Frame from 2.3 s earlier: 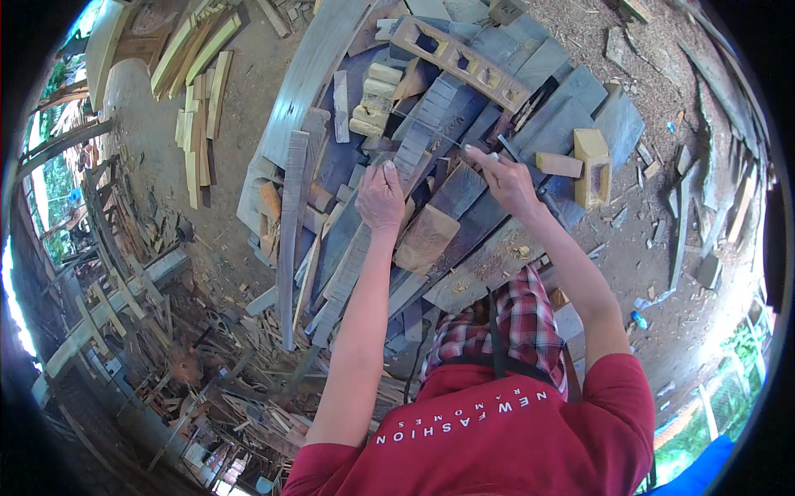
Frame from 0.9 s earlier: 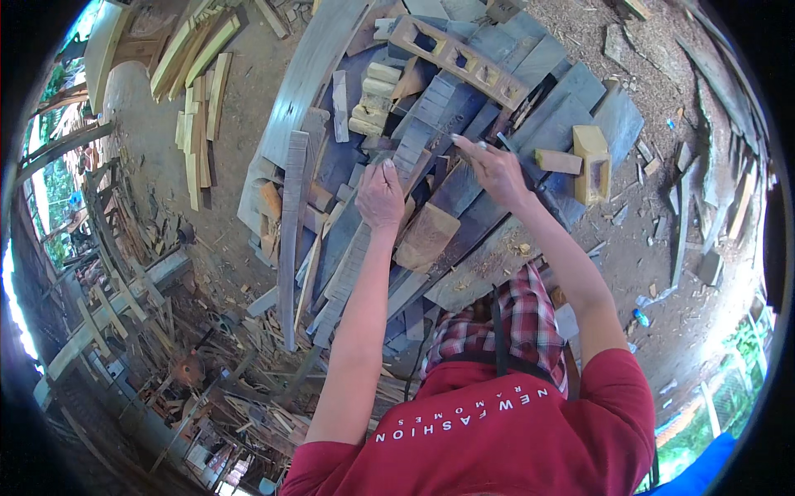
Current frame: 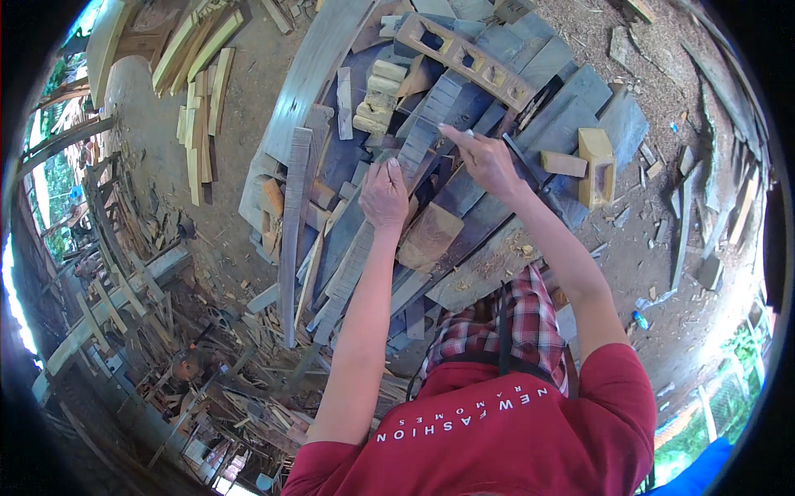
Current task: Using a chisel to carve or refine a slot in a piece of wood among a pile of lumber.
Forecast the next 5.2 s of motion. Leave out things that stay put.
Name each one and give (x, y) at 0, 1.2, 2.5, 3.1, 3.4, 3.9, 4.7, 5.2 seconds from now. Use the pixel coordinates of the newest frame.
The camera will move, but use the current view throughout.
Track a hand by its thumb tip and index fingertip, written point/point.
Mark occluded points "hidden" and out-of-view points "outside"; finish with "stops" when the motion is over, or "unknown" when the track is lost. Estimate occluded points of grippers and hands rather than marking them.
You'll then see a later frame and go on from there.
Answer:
small hand saw with wooden handle: (434, 124) (444, 128) (458, 140) (454, 142) (433, 125) (443, 133) (437, 130) (458, 143)
right hand: (461, 148)/(444, 125) (473, 150)/(454, 129) (489, 166)/(469, 142) (485, 168)/(465, 145) (466, 151)/(445, 129) (475, 159)/(455, 137) (468, 154)/(448, 133) (481, 161)/(464, 142)

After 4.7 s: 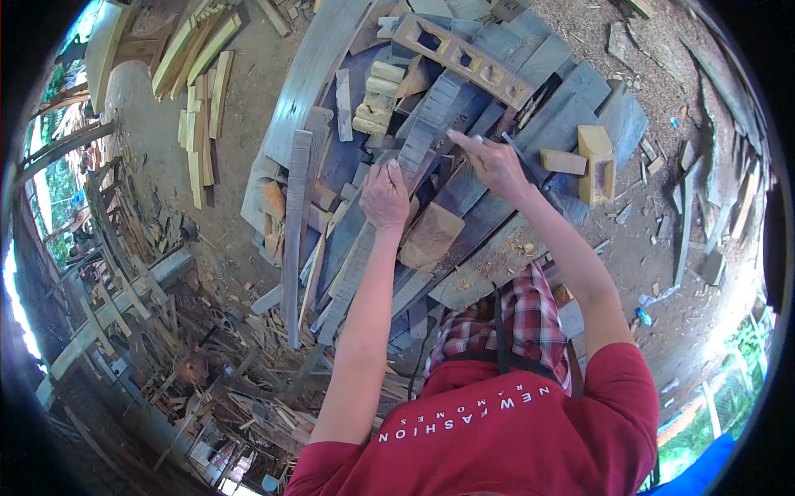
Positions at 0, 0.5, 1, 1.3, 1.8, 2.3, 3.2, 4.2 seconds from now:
small hand saw with wooden handle: (440, 129) (460, 142) (456, 134) (461, 142) (455, 137) (444, 128) (446, 129) (462, 144)
right hand: (471, 153)/(451, 132) (484, 160)/(467, 141) (486, 159)/(470, 137) (484, 162)/(468, 144) (486, 162)/(469, 141) (477, 151)/(458, 129) (477, 154)/(458, 133) (487, 168)/(471, 147)

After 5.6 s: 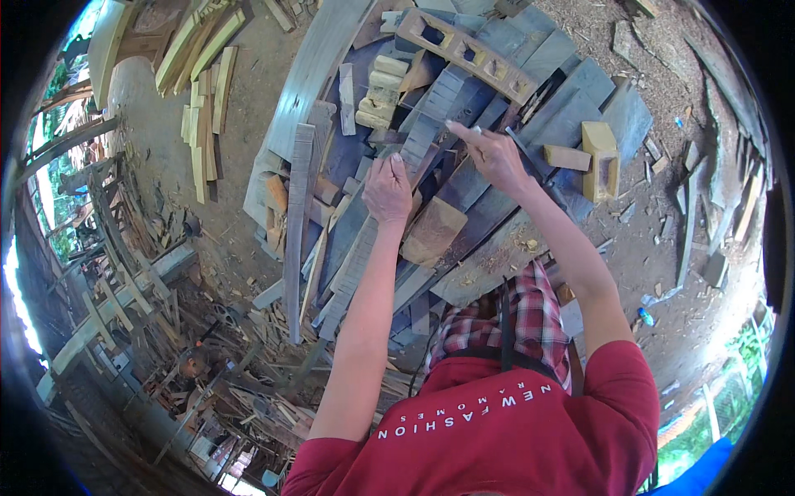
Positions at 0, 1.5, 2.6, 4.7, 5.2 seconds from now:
small hand saw with wooden handle: (439, 122) (444, 127) (462, 137) (413, 150) (411, 149)
long grey wooden beam: (407, 161) (407, 161) (407, 161) (368, 226) (366, 223)
left hand: (396, 157)/(394, 164) (396, 157)/(394, 166) (393, 158)/(392, 167) (373, 251)/(353, 232) (386, 209)/(366, 181)
right hand: (472, 147)/(453, 128) (476, 146)/(457, 125) (488, 160)/(472, 141) (437, 170)/(415, 152) (438, 167)/(416, 150)

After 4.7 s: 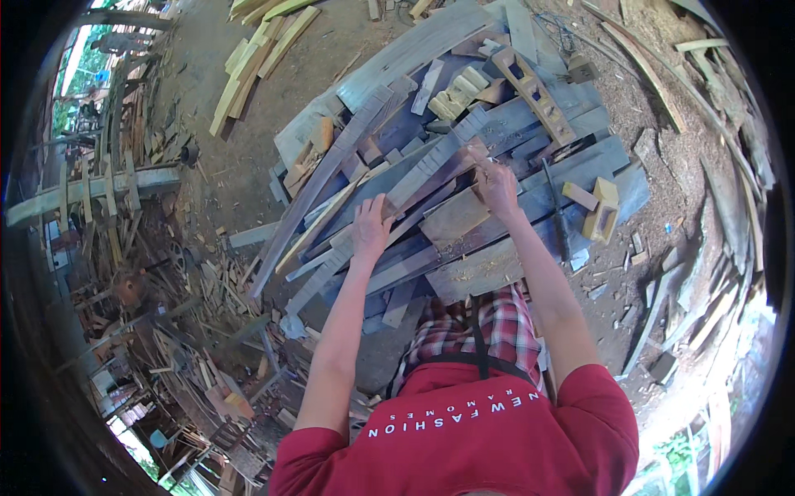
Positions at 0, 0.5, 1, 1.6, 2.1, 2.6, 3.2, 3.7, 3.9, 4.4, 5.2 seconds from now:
small hand saw with wooden handle: (467, 146) (467, 145) (464, 169) (465, 173) (463, 169) (457, 165) (458, 165) (452, 154) (461, 171) (454, 159) (459, 167)
long grey wooden beam: (400, 193) (399, 190) (405, 193) (406, 189) (412, 186) stops
left hand: (392, 220)/(383, 195) (420, 187)/(413, 157) (427, 170)/(421, 153) (431, 168)/(423, 150) (430, 162)/(426, 159) stops
right hand: (479, 170)/(469, 148) (480, 168)/(471, 147) (480, 191)/(468, 171) (481, 197)/(469, 177) (481, 194)/(469, 174) (480, 195)/(465, 169) (482, 197)/(465, 168) (477, 185)/(461, 158) (483, 202)/(467, 175) (479, 191)/(463, 164) (482, 194)/(466, 171)

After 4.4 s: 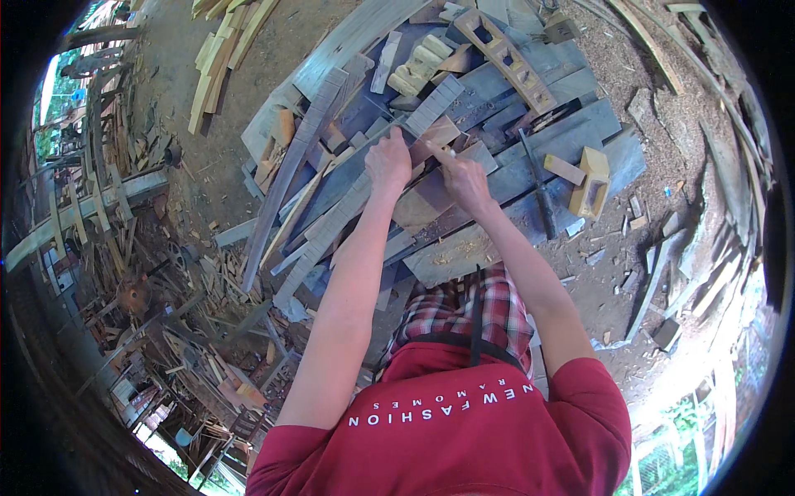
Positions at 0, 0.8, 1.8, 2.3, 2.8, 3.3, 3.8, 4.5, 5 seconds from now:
small hand saw with wooden handle: (421, 138) (427, 145) (428, 143) (433, 155) (430, 147) (418, 132) (419, 133) (430, 146) (418, 132)

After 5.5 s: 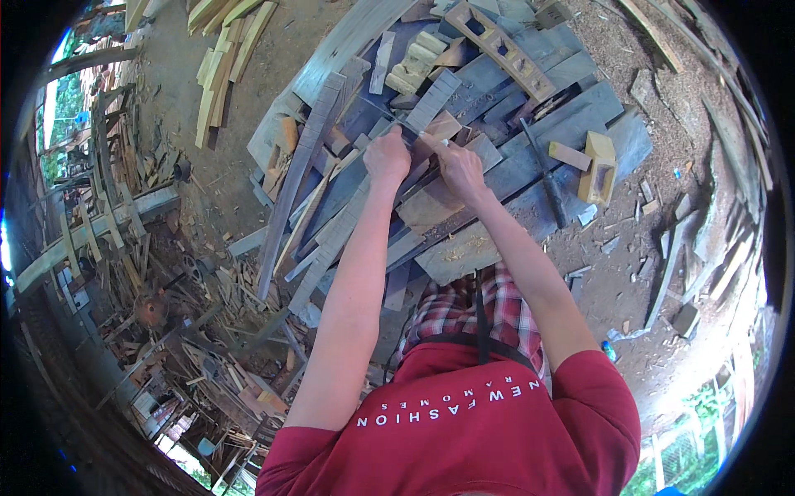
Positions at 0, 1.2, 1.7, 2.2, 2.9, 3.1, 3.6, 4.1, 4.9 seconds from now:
small hand saw with wooden handle: (415, 130) (413, 129) (417, 133) (426, 145) (417, 131) (433, 153) (420, 139) (413, 127) (417, 134)
right hand: (445, 157)/(424, 133) (446, 159)/(425, 136) (447, 159)/(425, 136) (452, 174)/(431, 151) (448, 160)/(428, 137) (459, 181)/(439, 158) (449, 166)/(428, 143) (442, 154)/(421, 133) (447, 158)/(427, 137)

